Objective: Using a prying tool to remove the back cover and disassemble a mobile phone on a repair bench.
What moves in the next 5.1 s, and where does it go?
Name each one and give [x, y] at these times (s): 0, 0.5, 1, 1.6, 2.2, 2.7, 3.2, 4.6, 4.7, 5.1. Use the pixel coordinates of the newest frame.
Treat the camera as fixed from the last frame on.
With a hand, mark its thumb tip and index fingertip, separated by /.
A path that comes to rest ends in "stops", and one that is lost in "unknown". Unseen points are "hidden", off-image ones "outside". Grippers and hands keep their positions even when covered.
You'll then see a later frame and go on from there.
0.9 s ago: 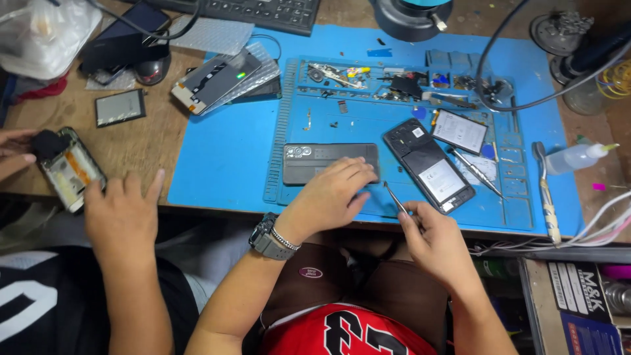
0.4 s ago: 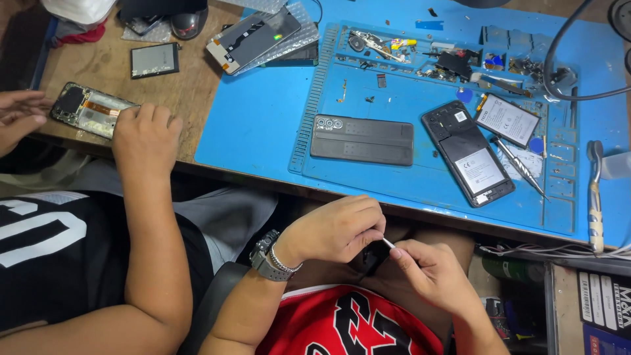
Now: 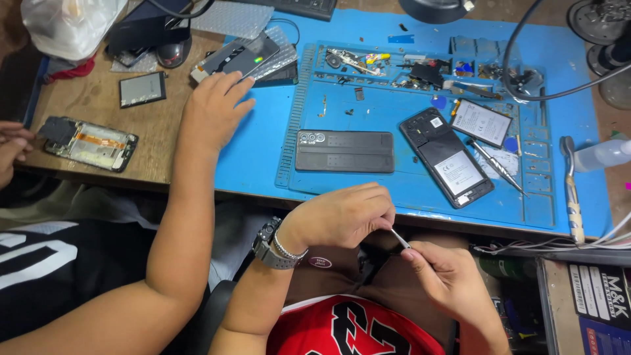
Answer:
metal tweezers: [401, 241] [427, 252] [424, 253] [425, 257] [430, 257] [420, 244] [463, 232] [574, 262] [574, 261] [586, 269]
dark gray phone back cover: [345, 152] [345, 152] [345, 152] [345, 152] [345, 152] [349, 152] [389, 215] [488, 224] [487, 223] [493, 226]
left hand: [388, 223]/[379, 228] [360, 113]/[365, 115] [337, 96]/[345, 98] [353, 98]/[350, 106] [333, 92]/[345, 95] [314, 151]/[313, 132] [361, 173]/[379, 169] [409, 155]/[406, 156] [410, 157]/[408, 155] [345, 106]/[357, 104]
right hand: [408, 254]/[421, 273] [435, 269]/[429, 273] [430, 269]/[428, 276] [430, 270]/[437, 288] [433, 269]/[429, 278] [424, 259]/[412, 252] [436, 236]/[440, 231] [538, 258]/[537, 261] [536, 258]/[535, 260] [548, 262]/[546, 268]

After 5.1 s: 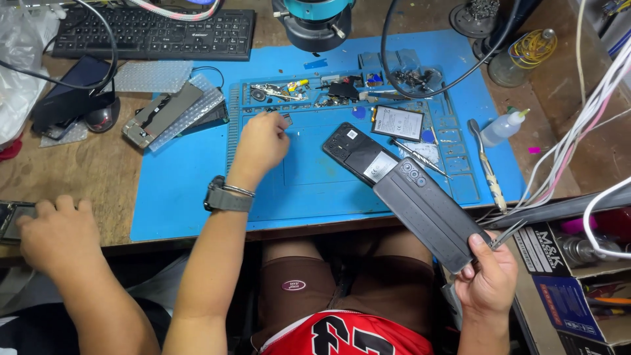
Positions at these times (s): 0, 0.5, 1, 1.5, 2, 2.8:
metal tweezers: [506, 235] [510, 236] [471, 214] [386, 160] [387, 154] [370, 153]
dark gray phone back cover: [431, 214] [435, 214] [406, 205] [338, 186] [331, 187] [329, 182]
black phone body with exposed battery: [367, 161] [370, 164] [345, 180] [316, 182] [315, 176] hidden
left hand: [273, 135]/[285, 132] [337, 175]/[363, 137] [326, 205]/[329, 160] [297, 214]/[291, 162] [296, 211]/[293, 158] [293, 208]/[295, 160]
right hand: [476, 237]/[476, 242] [481, 238]/[479, 241] [450, 211]/[452, 214] [370, 173]/[379, 173] [400, 169]/[392, 154] [362, 198]/[367, 162]

